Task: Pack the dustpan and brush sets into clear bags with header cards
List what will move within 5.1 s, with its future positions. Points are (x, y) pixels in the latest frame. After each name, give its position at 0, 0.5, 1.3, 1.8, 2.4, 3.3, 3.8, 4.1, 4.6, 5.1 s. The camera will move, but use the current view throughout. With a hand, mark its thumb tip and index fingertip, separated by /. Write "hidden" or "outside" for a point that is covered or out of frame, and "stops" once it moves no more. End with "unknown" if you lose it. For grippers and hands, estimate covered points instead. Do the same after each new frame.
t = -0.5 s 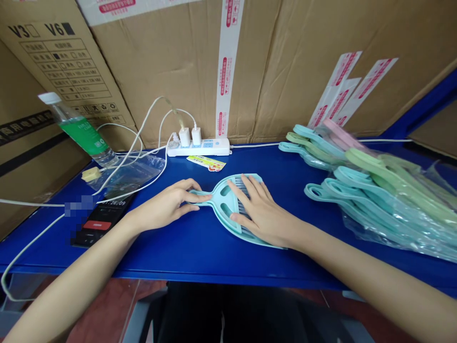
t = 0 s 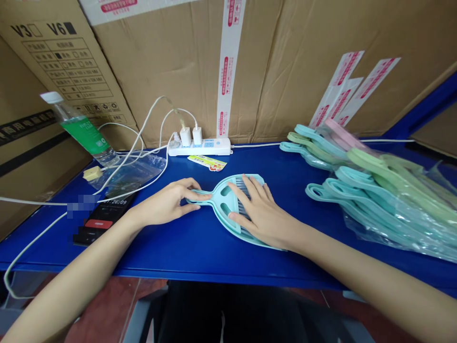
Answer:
light blue dustpan and brush set: (237, 207) (236, 207) (230, 206) (220, 207) (222, 207) (220, 210) stops
left hand: (200, 206)/(217, 199) (199, 206)/(216, 202) (192, 204)/(208, 204) (187, 207)/(198, 208) (206, 201)/(208, 186) (194, 202)/(208, 188) stops
right hand: (224, 213)/(225, 184) (223, 212)/(225, 185) (231, 215)/(231, 184) (233, 207)/(234, 185) (235, 196)/(231, 186) (241, 182)/(243, 190) (242, 182)/(243, 191) (249, 184)/(248, 190) (234, 184)/(233, 187) (238, 179)/(239, 188)

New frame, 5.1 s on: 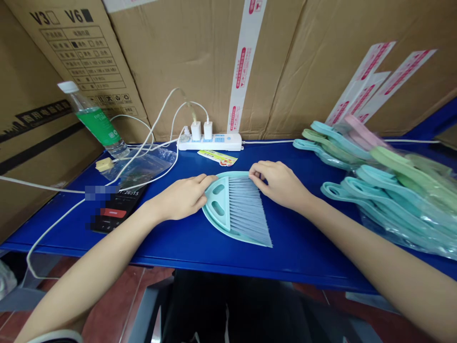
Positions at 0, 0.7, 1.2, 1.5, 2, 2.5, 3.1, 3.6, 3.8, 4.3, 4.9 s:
yellow printed header card: (218, 157) (218, 157) (218, 157) (218, 157) (218, 157) (218, 157) (218, 157) (218, 157) (218, 157) (218, 156) (251, 182)
right hand: (251, 174)/(252, 183) (254, 173)/(253, 180) (256, 176)/(257, 183) (253, 171)/(254, 178) (245, 168)/(250, 174) (250, 179)/(251, 181) (247, 176)/(247, 183) (254, 172)/(255, 180) (251, 166)/(249, 175) (230, 160)/(230, 169) (245, 194)/(250, 204)

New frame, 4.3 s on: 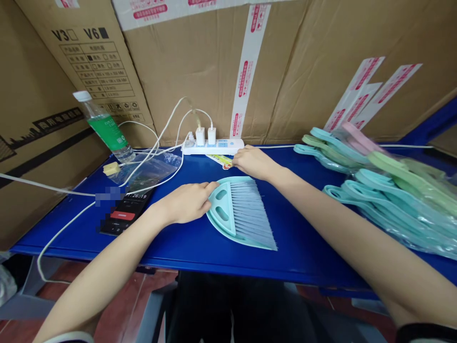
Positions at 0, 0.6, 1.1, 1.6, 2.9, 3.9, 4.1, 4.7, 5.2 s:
light blue dustpan and brush set: (234, 209) (234, 208) (234, 209) (234, 208) (251, 212) (251, 208) (249, 205) (247, 199) (250, 198)
yellow printed header card: (222, 160) (260, 184) (253, 209) (253, 210) (270, 215) (270, 211) (268, 207) (267, 200) (276, 202)
clear plastic bag: (149, 170) (149, 170) (149, 170) (149, 170) (149, 170) (146, 172) (142, 177) (171, 173) (181, 175)
left hand: (207, 201)/(220, 191) (209, 200)/(222, 190) (209, 199)/(222, 188) (210, 198)/(222, 186) (225, 191)/(229, 190) (169, 173)/(171, 176) (171, 174)/(177, 173) (189, 188)/(200, 187) (196, 192)/(211, 197)
right hand: (234, 164)/(234, 173) (252, 196)/(256, 206) (246, 231)/(236, 195) (248, 237)/(236, 194) (262, 181)/(249, 176) (259, 171)/(255, 179) (257, 176)/(248, 167) (257, 183)/(250, 165) (261, 192)/(251, 178)

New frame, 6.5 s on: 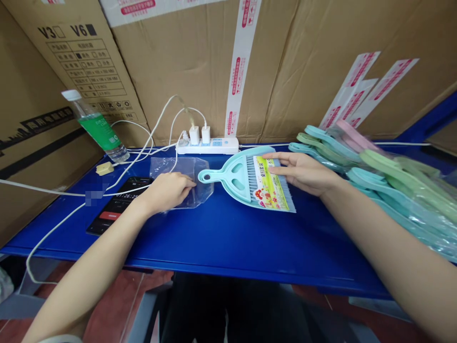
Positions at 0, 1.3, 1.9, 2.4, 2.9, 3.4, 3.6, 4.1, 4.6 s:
light blue dustpan and brush set: (249, 178) (229, 185) (220, 192) (222, 192) (216, 192) (212, 191) (213, 191) (208, 191) (200, 190)
yellow printed header card: (270, 184) (249, 192) (237, 199) (240, 199) (231, 198) (227, 198) (227, 196) (222, 195) (212, 193)
clear plastic bag: (182, 182) (201, 191) (195, 190) (198, 191) (199, 191) (204, 193) stops
left hand: (189, 188)/(197, 192) (211, 189)/(212, 181) (172, 169)/(178, 172) (177, 180)/(179, 181) (170, 176)/(173, 178) (166, 176)/(168, 178) (167, 176)/(169, 178) (163, 174)/(167, 177) (154, 170)/(157, 173)
right hand: (261, 171)/(258, 160) (245, 178)/(242, 169) (237, 185)/(234, 176) (238, 185)/(236, 177) (236, 188)/(238, 176) (232, 197)/(228, 180) (231, 195)/(227, 177) (235, 190)/(231, 177) (237, 193)/(229, 184)

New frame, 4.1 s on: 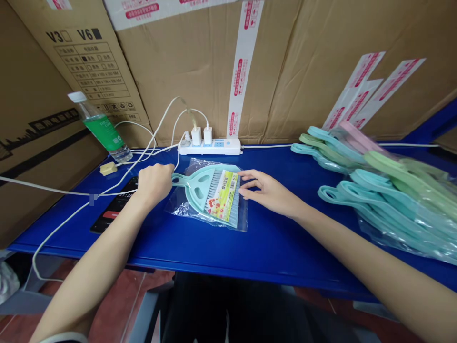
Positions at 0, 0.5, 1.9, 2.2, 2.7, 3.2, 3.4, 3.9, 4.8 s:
light blue dustpan and brush set: (210, 191) (202, 190) (220, 184) (225, 186) (229, 185) stops
yellow printed header card: (224, 195) (214, 194) (226, 191) (229, 194) stops
clear plastic bag: (209, 195) (208, 195) (224, 195) (225, 194) (231, 195) (229, 195) (229, 195) (230, 193) (231, 189)
left hand: (165, 174)/(169, 177) (156, 170)/(160, 173) (197, 210)/(208, 217) (190, 203)/(202, 211) (195, 195)/(202, 204) (192, 188)/(198, 199) (192, 186)/(202, 198) (206, 239)/(216, 215) (202, 211)/(203, 215)
right hand: (236, 191)/(232, 178) (238, 194)/(231, 184) (262, 192)/(259, 201) (265, 199)/(264, 206) (271, 209)/(266, 220) (275, 221)/(255, 230) (274, 220)/(253, 231) (260, 213)/(250, 213) (264, 216)/(254, 216)

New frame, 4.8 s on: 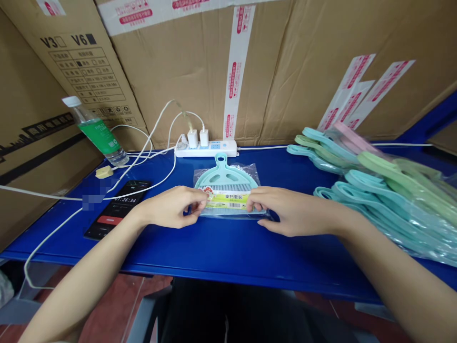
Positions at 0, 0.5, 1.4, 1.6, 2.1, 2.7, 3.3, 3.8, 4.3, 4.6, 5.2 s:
left hand: (197, 215)/(198, 219) (203, 212)/(201, 222) (204, 207)/(201, 216) (205, 205)/(202, 214) (205, 200)/(205, 209) (202, 200)/(206, 203) (195, 194)/(206, 192) (190, 192)/(199, 190) (192, 193)/(198, 186) (193, 193)/(201, 186) (191, 191)/(202, 181)
right hand: (259, 219)/(250, 219) (256, 216)/(257, 217) (251, 206)/(253, 212) (250, 204)/(253, 212) (247, 201)/(257, 207) (247, 201)/(252, 198) (254, 198)/(250, 194) (257, 200)/(249, 195) (258, 198)/(254, 192) (257, 199)/(256, 194) (244, 191)/(241, 193)

